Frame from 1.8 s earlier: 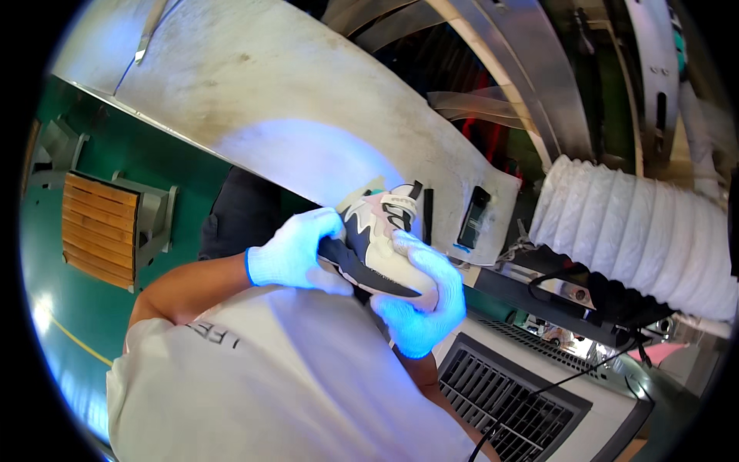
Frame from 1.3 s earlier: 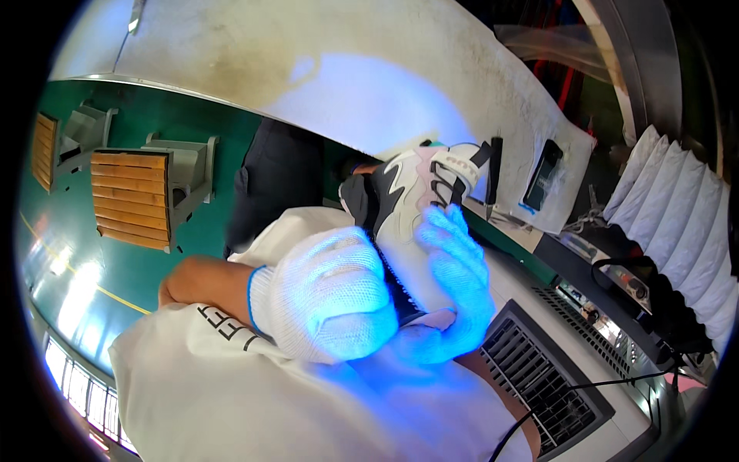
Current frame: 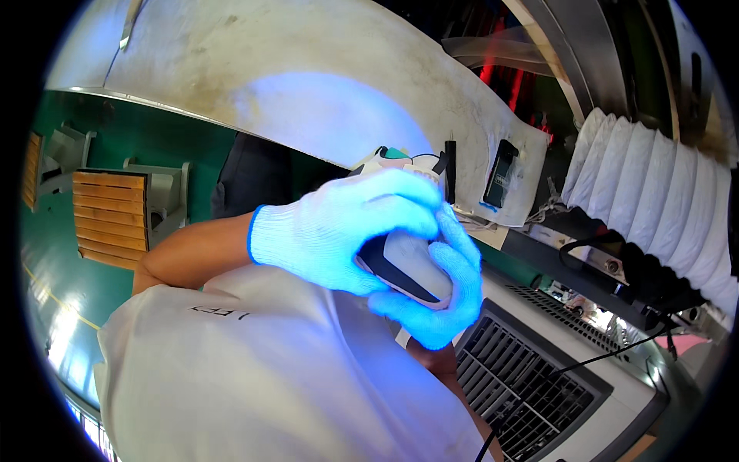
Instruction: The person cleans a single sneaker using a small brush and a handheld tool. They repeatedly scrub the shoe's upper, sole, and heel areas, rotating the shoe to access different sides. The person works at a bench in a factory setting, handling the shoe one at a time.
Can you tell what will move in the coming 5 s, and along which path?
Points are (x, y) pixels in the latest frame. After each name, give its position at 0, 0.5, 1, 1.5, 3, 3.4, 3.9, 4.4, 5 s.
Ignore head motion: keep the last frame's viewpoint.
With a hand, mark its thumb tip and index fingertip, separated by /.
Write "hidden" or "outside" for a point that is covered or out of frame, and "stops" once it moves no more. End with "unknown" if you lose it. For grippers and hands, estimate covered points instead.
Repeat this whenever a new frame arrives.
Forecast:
white, pink and black sneaker: (398, 243) (403, 212) (405, 177) (403, 133) (403, 155) (404, 157) (409, 117) (452, 149) (451, 181)
left hand: (384, 279)/(413, 225) (367, 282)/(370, 256) (416, 264)/(434, 224) (391, 205)/(435, 184) (383, 192)/(422, 141) (399, 162)/(430, 124) (371, 104)/(409, 54) (415, 180)/(419, 112) (406, 208)/(441, 134)
right hand: (369, 298)/(426, 246) (366, 291)/(427, 234) (409, 275)/(443, 253) (391, 203)/(414, 182) (400, 205)/(415, 181) (392, 206)/(432, 151) (472, 115)/(440, 104) (499, 172)/(504, 99) (430, 253)/(492, 139)

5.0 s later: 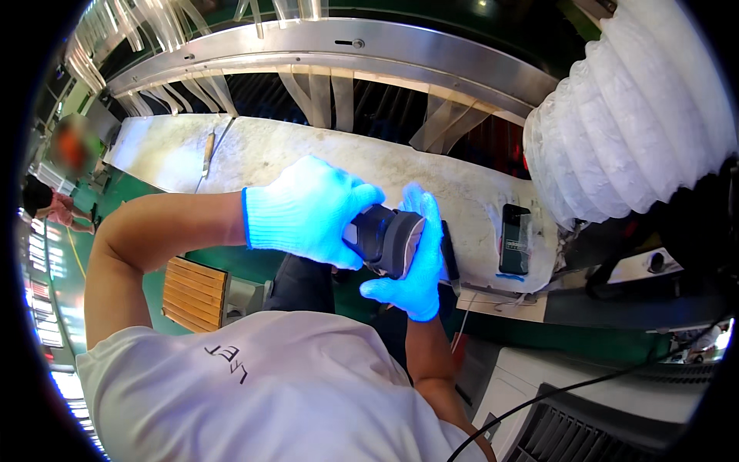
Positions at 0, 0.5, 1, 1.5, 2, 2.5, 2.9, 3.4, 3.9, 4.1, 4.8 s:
white, pink and black sneaker: (381, 237) (352, 237) (372, 247) (411, 275) (414, 284) (389, 277) (347, 243) (306, 222) (304, 219) (305, 217) (316, 206)
black-handled knife: (448, 254) (448, 254) (448, 254) (448, 254) (448, 254) (448, 254) (448, 254) (439, 228) (338, 212) (352, 213) (364, 209)
left hand: (347, 263)/(366, 204) (326, 259)/(350, 194) (342, 268)/(375, 207) (371, 277)/(388, 248) (382, 287)/(395, 262) (371, 321)/(382, 292) (325, 288)/(335, 193) (286, 265)/(293, 184) (291, 269)/(302, 184) (293, 267)/(301, 180) (303, 252)/(313, 180)
right hand: (364, 295)/(420, 195) (349, 304)/(383, 200) (368, 299)/(399, 202) (431, 298)/(445, 227) (424, 294)/(439, 241) (429, 304)/(435, 261) (355, 306)/(409, 252) (423, 225)/(438, 215) (386, 143)/(368, 166) (391, 158)/(368, 176) (425, 175)/(395, 180)

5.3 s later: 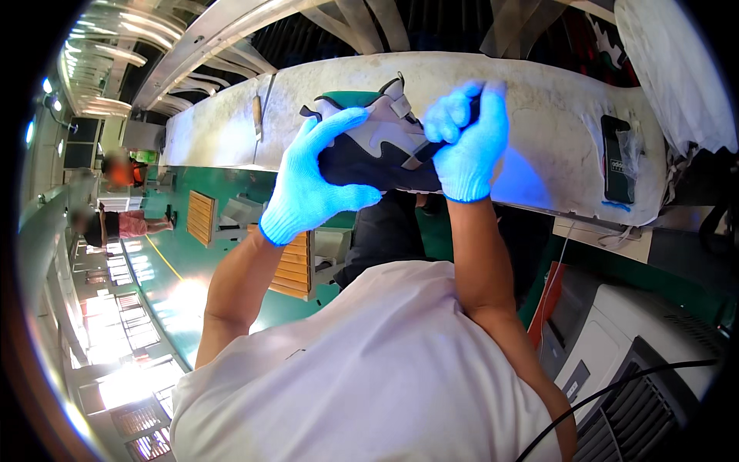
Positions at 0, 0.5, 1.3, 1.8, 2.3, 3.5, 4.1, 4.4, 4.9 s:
white, pink and black sneaker: (379, 142) (370, 145) (383, 137) (385, 147) (390, 139) (440, 134) (436, 137) (431, 136) (436, 132)
black-handled knife: (441, 136) (427, 134) (432, 117) (411, 119) (507, 148) (503, 121) (485, 121) (478, 110) (489, 120)
left hand: (374, 197)/(365, 117) (367, 191)/(343, 106) (376, 154)/(352, 97) (382, 152)/(379, 104) (385, 131)/(375, 90) (421, 168)/(426, 102) (434, 175)/(428, 115) (443, 176)/(430, 117) (449, 177)/(436, 123)
right hand: (505, 80)/(468, 110) (467, 79)/(441, 108) (461, 51)/(443, 66) (404, 58)/(411, 71) (514, 97)/(513, 119) (474, 85)/(484, 108) (514, 65)/(502, 86) (528, 71)/(501, 79) (535, 78)/(509, 85)

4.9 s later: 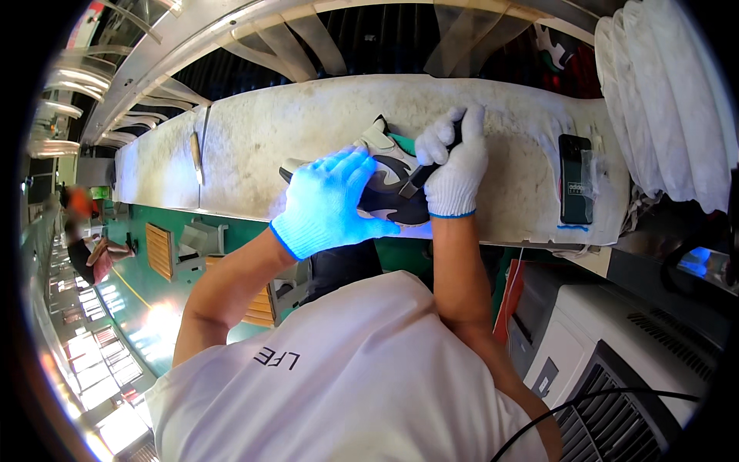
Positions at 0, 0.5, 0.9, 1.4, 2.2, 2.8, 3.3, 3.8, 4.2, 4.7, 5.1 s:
white, pink and black sneaker: (375, 177) (373, 180) (371, 186) (364, 201) (363, 205) (360, 217) (358, 240) (360, 255) (360, 250) (347, 234) (347, 244)
black-handled knife: (432, 163) (434, 170) (463, 181) (459, 232) (437, 221) (431, 224) (431, 216) (418, 216) (398, 182) (433, 184) (383, 152)
left hand: (392, 223)/(374, 167) (393, 223)/(373, 171) (391, 233)/(368, 180) (379, 235)/(330, 140) (384, 236)/(328, 154) (380, 245)/(325, 172) (365, 263)/(343, 225) (357, 261)/(343, 252) (368, 266)/(344, 239) (356, 251)/(340, 221) (365, 267)/(346, 230)
right hand: (485, 106)/(455, 117) (489, 121)/(471, 132) (435, 128)/(436, 144) (421, 208)/(434, 171) (470, 168)/(455, 184) (437, 170)/(431, 187) (420, 176)/(407, 182) (389, 188)/(389, 198) (372, 186)/(392, 189) (431, 129)/(426, 157) (357, 154)/(375, 172)

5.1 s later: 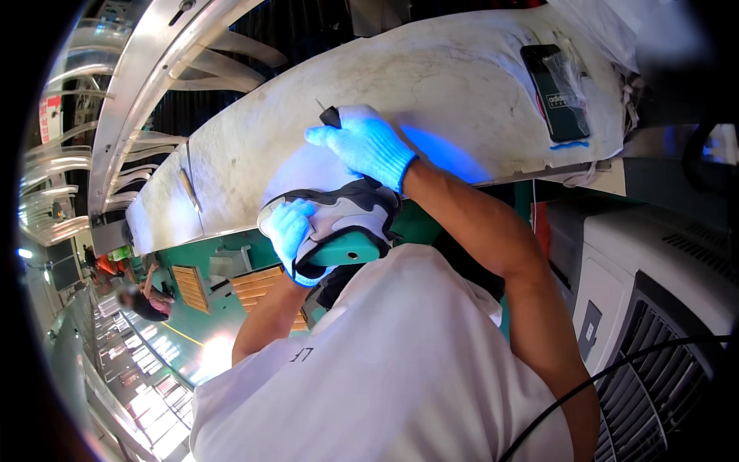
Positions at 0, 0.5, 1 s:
white, pink and black sneaker: (333, 225) (337, 188) (339, 127)
black-handled knife: (336, 125) (433, 80) (484, 109)
left hand: (358, 244)/(326, 211) (361, 206)/(313, 158) (356, 167)/(334, 110)
right hand: (310, 135)/(336, 147) (407, 73)/(419, 88) (462, 78)/(469, 89)

